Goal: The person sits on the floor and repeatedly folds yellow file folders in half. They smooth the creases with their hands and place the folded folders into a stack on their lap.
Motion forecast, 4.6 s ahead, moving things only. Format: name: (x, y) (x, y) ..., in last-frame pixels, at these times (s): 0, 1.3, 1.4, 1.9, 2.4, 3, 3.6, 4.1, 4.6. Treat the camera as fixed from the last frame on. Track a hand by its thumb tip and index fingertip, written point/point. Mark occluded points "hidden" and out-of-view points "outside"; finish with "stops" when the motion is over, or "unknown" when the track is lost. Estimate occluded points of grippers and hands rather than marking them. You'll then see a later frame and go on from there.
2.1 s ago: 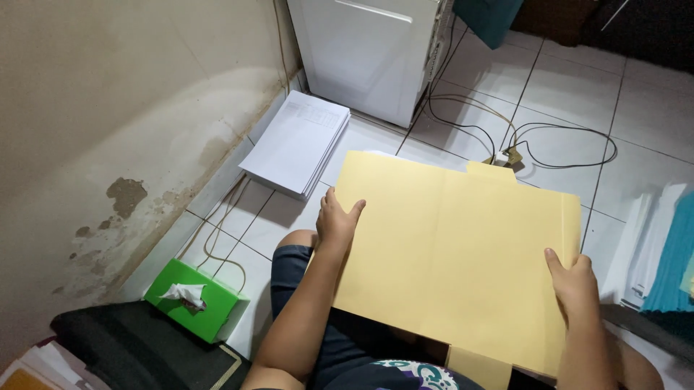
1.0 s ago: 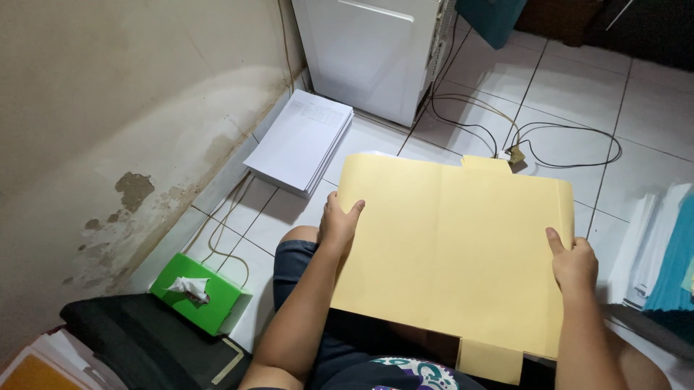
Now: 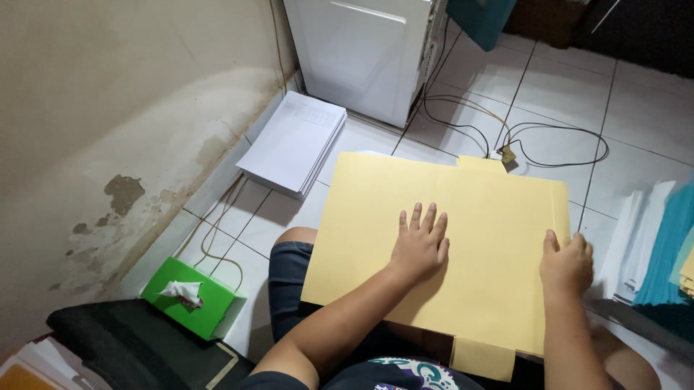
left hand: (446, 242)/(445, 215) (439, 240)/(438, 213) stops
right hand: (552, 232)/(576, 235) (493, 239)/(516, 222) (483, 257)/(505, 232) (682, 251)/outside (665, 267)/(675, 265) (679, 270)/outside (687, 276)/outside unknown

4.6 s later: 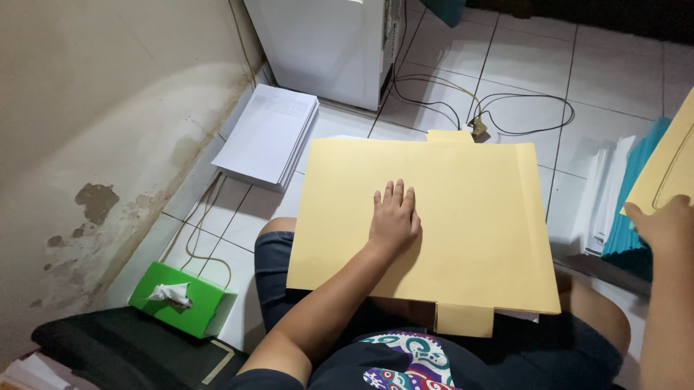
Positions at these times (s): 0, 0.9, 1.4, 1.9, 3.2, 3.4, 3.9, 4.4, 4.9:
printed yellow file folder: (670, 168) (670, 164) (671, 170) hidden (504, 221) (490, 218) (463, 214) (467, 210) (457, 182)
printed yellow file folder: hidden hidden hidden hidden (564, 291) (561, 246) (693, 172) (642, 193) (642, 193)
left hand: (414, 214)/(411, 189) (414, 214)/(412, 189) (417, 214)/(415, 189) (419, 211)/(427, 201) (444, 229)/(434, 230) (429, 222)/(426, 227) (403, 221)/(396, 224) (407, 220)/(408, 210) (384, 218)/(385, 202)
right hand: (619, 201)/(674, 199) (629, 220)/(648, 205) (680, 187)/(672, 192) unknown

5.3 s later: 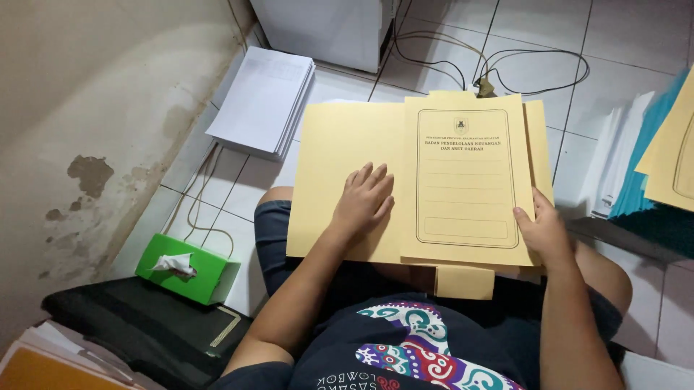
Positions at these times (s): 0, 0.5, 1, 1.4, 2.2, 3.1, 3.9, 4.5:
printed yellow file folder: (450, 179) (438, 181) (427, 181) (420, 180) (421, 178) (410, 184) (416, 190) (415, 190)
left hand: (392, 199)/(393, 178) (412, 222)/(410, 182) (414, 229)/(414, 184) (412, 235)/(414, 186) (414, 231)/(413, 190) (416, 258)/(439, 230) (400, 164)/(403, 146) (400, 163)/(401, 145)
right hand: (518, 209)/(522, 185) (528, 211)/(536, 181) (528, 212)/(541, 186) (531, 213)/(537, 196) (554, 185)/(555, 188) (403, 234)/(408, 203) (406, 189)/(406, 162) (406, 184)/(407, 157)

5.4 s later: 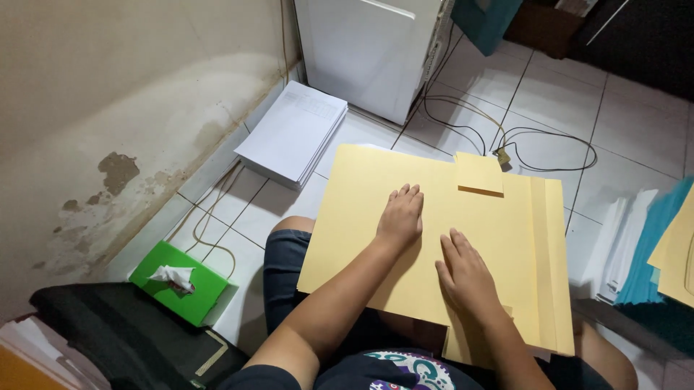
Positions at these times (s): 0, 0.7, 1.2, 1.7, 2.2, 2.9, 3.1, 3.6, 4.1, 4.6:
left hand: (417, 210)/(421, 196) (415, 213)/(419, 201) (427, 219)/(432, 198) (424, 217)/(427, 197) (425, 216)/(427, 198) (424, 216)/(423, 197) (423, 215)/(423, 198) (434, 224)/(423, 194) (443, 234)/(439, 198) (433, 216)/(427, 188)
right hand: (437, 261)/(443, 238) (450, 313)/(457, 321) (441, 281)/(462, 255) (438, 194)/(462, 187) (456, 170)/(472, 169) (477, 204)/(501, 194) (499, 228)/(526, 219) (515, 224)/(539, 211) (513, 217)/(533, 201) (519, 202)/(535, 183)

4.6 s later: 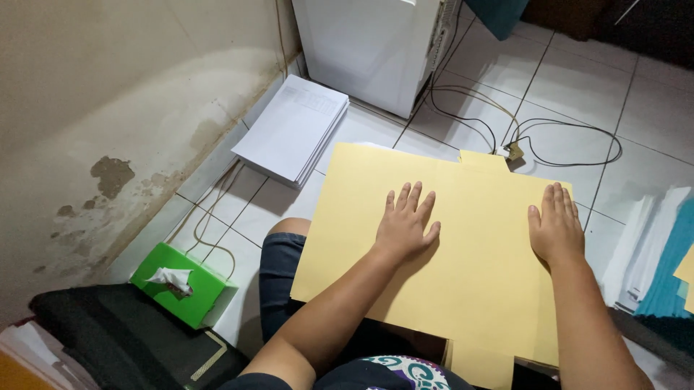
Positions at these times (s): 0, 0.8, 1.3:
right hand: (533, 208)/(552, 187) (533, 194)/(554, 179) (480, 273)/(492, 246)

